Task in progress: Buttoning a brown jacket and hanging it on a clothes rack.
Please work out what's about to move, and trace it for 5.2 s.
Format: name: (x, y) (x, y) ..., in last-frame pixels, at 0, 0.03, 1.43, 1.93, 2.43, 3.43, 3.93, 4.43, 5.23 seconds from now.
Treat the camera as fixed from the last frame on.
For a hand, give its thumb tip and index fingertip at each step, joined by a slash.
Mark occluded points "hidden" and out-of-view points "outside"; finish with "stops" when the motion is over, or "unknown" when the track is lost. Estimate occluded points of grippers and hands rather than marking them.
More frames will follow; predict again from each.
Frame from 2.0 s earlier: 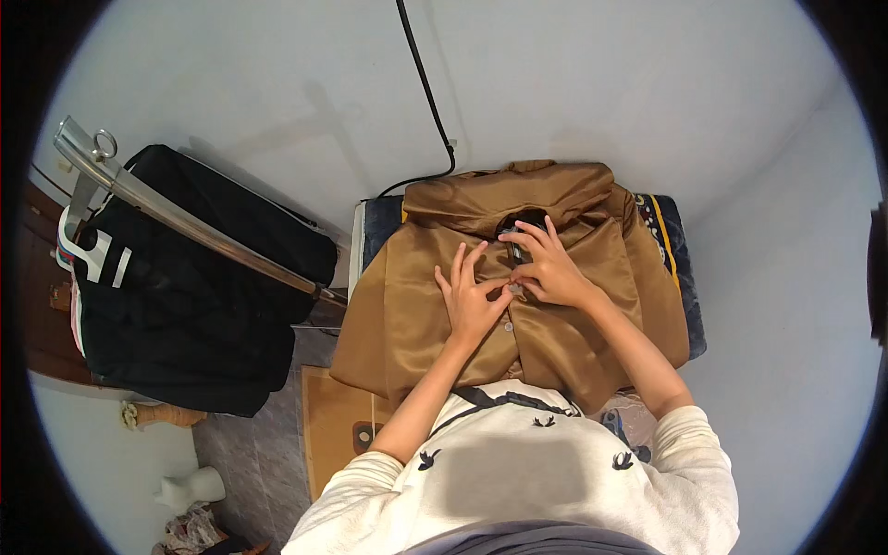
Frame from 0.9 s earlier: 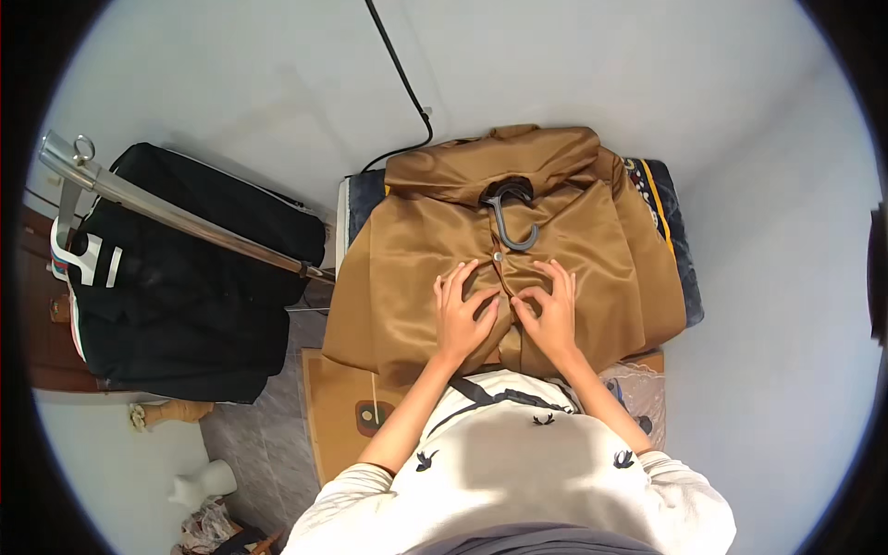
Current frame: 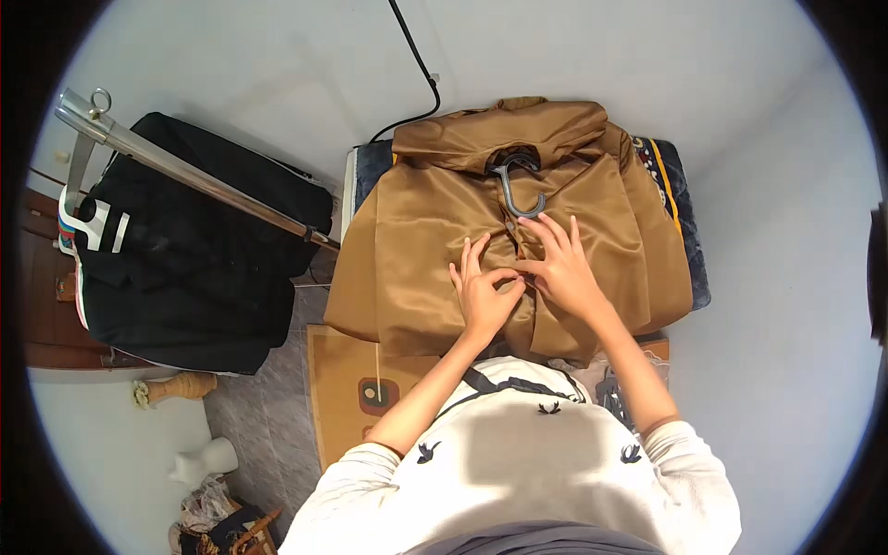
left hand: (518, 283)/(515, 276) (519, 283)/(516, 276) (508, 261)/(505, 258) (511, 261)/(508, 261) (529, 273)/(513, 256) (514, 263)/(513, 258) (512, 263)/(511, 255) (507, 273)/(498, 254) (493, 313)/(488, 311)
right hand: (533, 277)/(519, 266) (533, 277)/(522, 267) (527, 262)/(522, 255) (525, 261)/(521, 253) (529, 267)/(515, 254) (531, 260)/(523, 255) (533, 259)/(533, 259) (514, 254)/(522, 245) (508, 327)/(531, 312)

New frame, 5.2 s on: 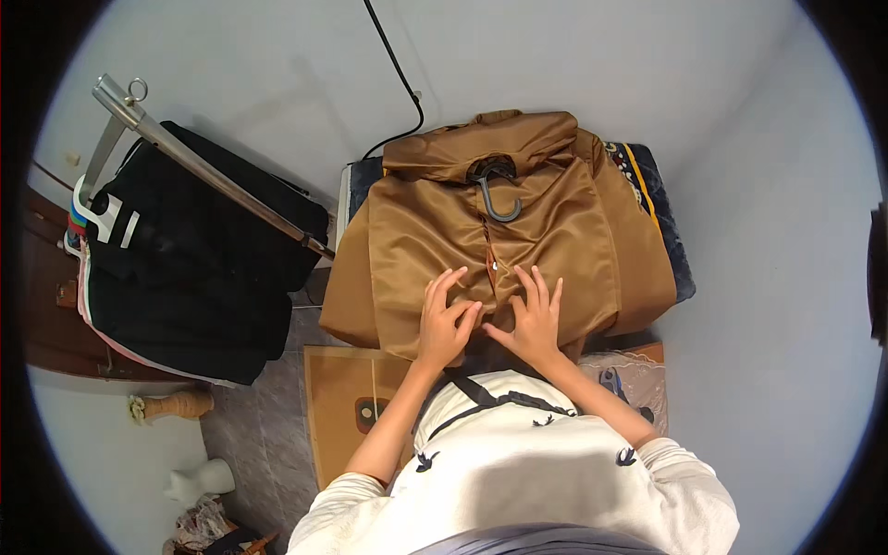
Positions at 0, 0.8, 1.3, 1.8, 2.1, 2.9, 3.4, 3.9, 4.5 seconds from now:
left hand: (477, 309)/(473, 308) (482, 270)/(480, 267) (492, 272)/(487, 268) (492, 272)/(488, 273) (492, 273)/(487, 274) (489, 273)/(477, 270) (476, 315)/(475, 308) (499, 329)/(498, 322) (503, 322)/(500, 316)
right hand: (493, 324)/(514, 308) (495, 280)/(486, 265) (504, 276)/(508, 267) (513, 283)/(506, 272) (513, 284)/(508, 275) (517, 282)/(501, 273) (502, 318)/(515, 309) (514, 324)/(515, 321) (525, 315)/(532, 313)

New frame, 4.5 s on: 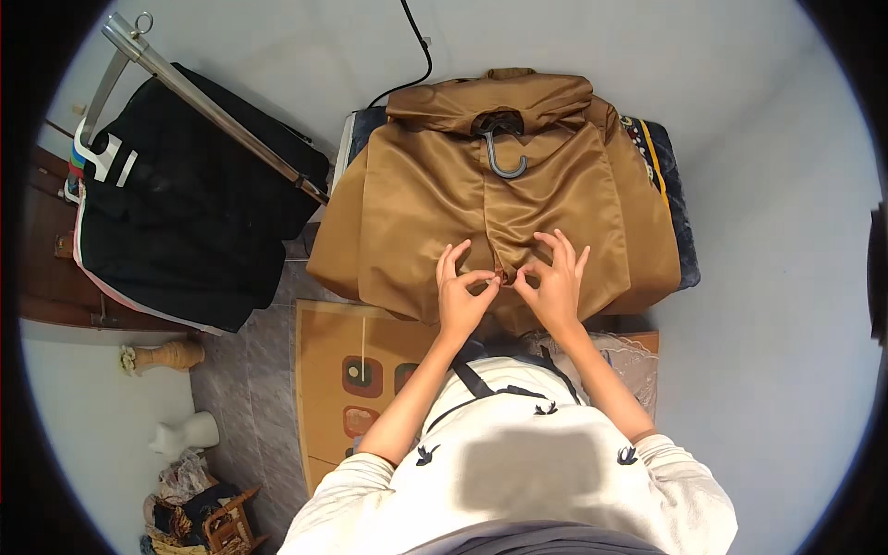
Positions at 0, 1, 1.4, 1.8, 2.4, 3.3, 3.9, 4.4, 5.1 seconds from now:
left hand: (496, 282)/(493, 276) (485, 290)/(489, 276) (489, 269)/(489, 259) (496, 263)/(497, 255) (495, 267)/(500, 262) (498, 273)/(494, 270) (496, 270)/(491, 266) (499, 270)/(487, 267) (505, 271)/(494, 258)
right hand: (519, 277)/(526, 275) (517, 278)/(519, 274) (511, 270)/(511, 262) (510, 264)/(509, 254) (512, 269)/(506, 256) (516, 270)/(508, 262) (517, 261)/(509, 261) (515, 258)/(510, 258) (509, 262)/(513, 261)

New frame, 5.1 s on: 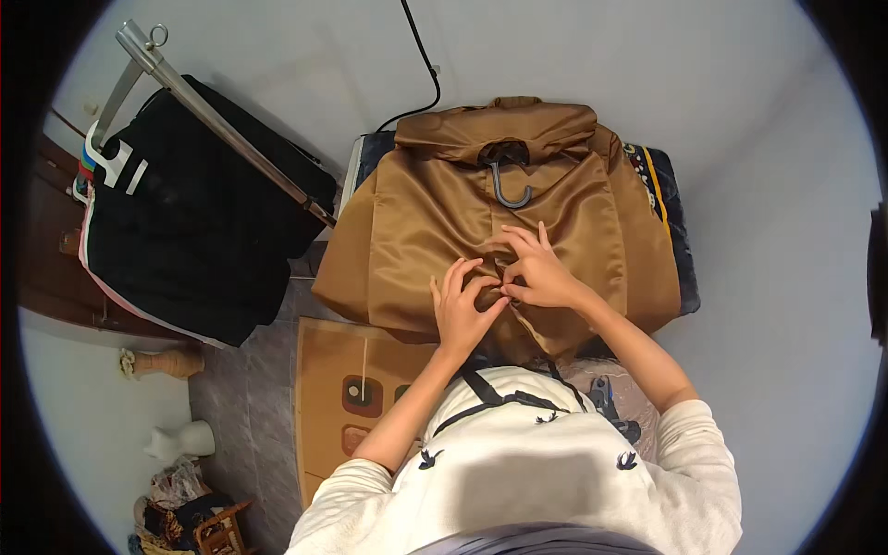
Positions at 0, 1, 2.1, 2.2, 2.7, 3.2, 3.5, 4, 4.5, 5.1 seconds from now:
brown sleeveless vest: (491, 250) (492, 249) (484, 255) (473, 299) outside outside (352, 481) (409, 413) (495, 282) (487, 259)
black plastic hanger: (497, 169) (496, 170) outside outside hidden hidden (99, 424) (376, 242) (498, 133) (491, 164)
left hand: (504, 300)/(494, 287) (483, 270)/(477, 241) (398, 44)/(383, 21) (371, 36)/outside (56, 220)/(87, 144) unknown
right hand: (508, 291)/(512, 290) (529, 208)/(526, 198) unknown

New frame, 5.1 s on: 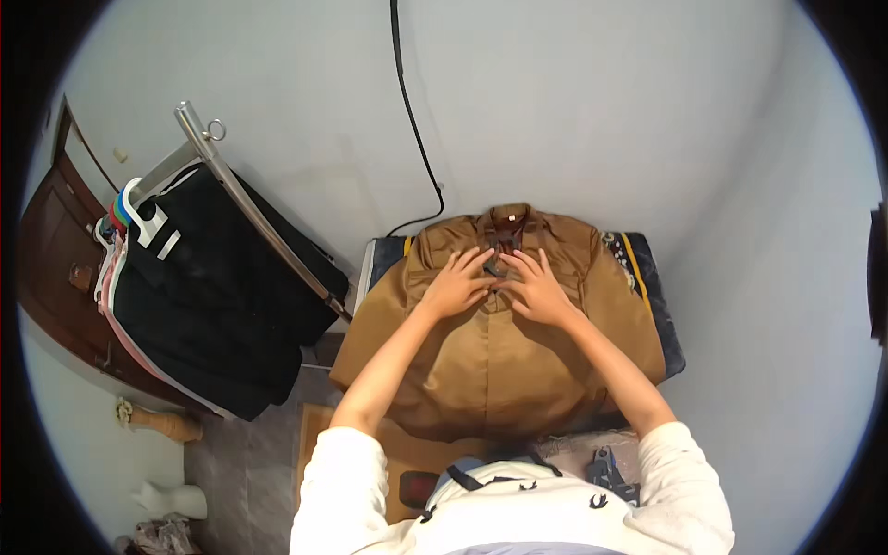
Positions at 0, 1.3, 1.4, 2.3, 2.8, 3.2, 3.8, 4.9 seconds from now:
left hand: (484, 294)/(492, 281) (490, 292)/(484, 286) (490, 292)/(484, 286) (480, 311)/(476, 284) (451, 294)/(440, 284) (470, 285)/(465, 274) (462, 283)/(456, 273) (462, 304)/(458, 293)
right hand: (514, 302)/(506, 284) (468, 354)/(489, 322) (464, 362)/(479, 328) (514, 315)/(525, 291) (535, 303)/(548, 288) (526, 268)/(530, 257) (518, 225)/(523, 216) (553, 330)/(563, 312)

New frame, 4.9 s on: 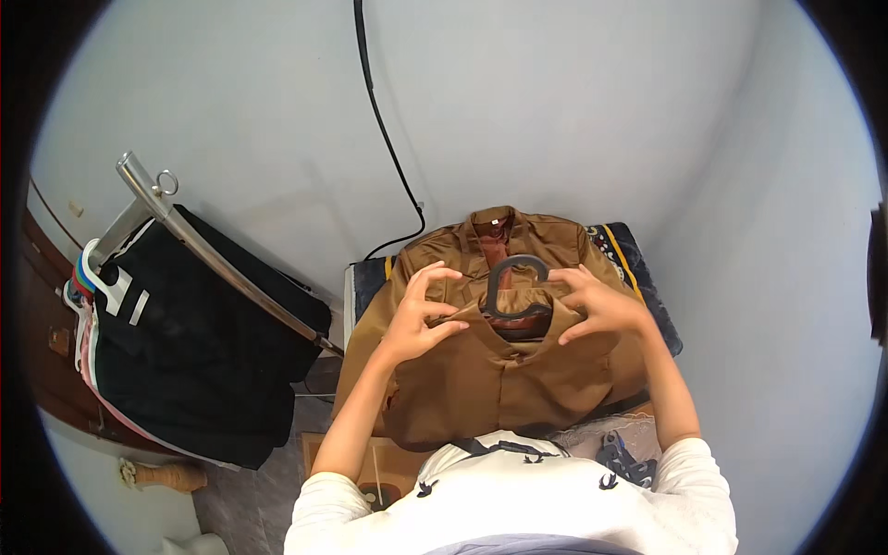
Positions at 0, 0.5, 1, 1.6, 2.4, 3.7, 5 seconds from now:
brown sleeveless vest: (502, 382) (536, 371) (631, 358) (623, 355) (582, 369) (574, 390) (574, 390)
black plastic hanger: (495, 305) (568, 309) (699, 306) (648, 263) (534, 258) (531, 351) (531, 351)
brown long-sleeved jacket: (488, 247) (488, 247) (494, 305) (488, 310) (439, 371) (529, 344) (557, 369)
left hand: (465, 330)/(458, 319) (452, 267)/(454, 257) (488, 273)/(465, 262) (474, 271)/(467, 268) (510, 322)/(510, 295) (463, 346)/(458, 341) (412, 324)/(410, 314)
right hand: (562, 342)/(567, 322) (619, 349)/(620, 341) (741, 360)/(737, 348) (703, 322)/(701, 313) (582, 301)/(583, 292) (552, 257)/(560, 263) (600, 278)/(600, 273)

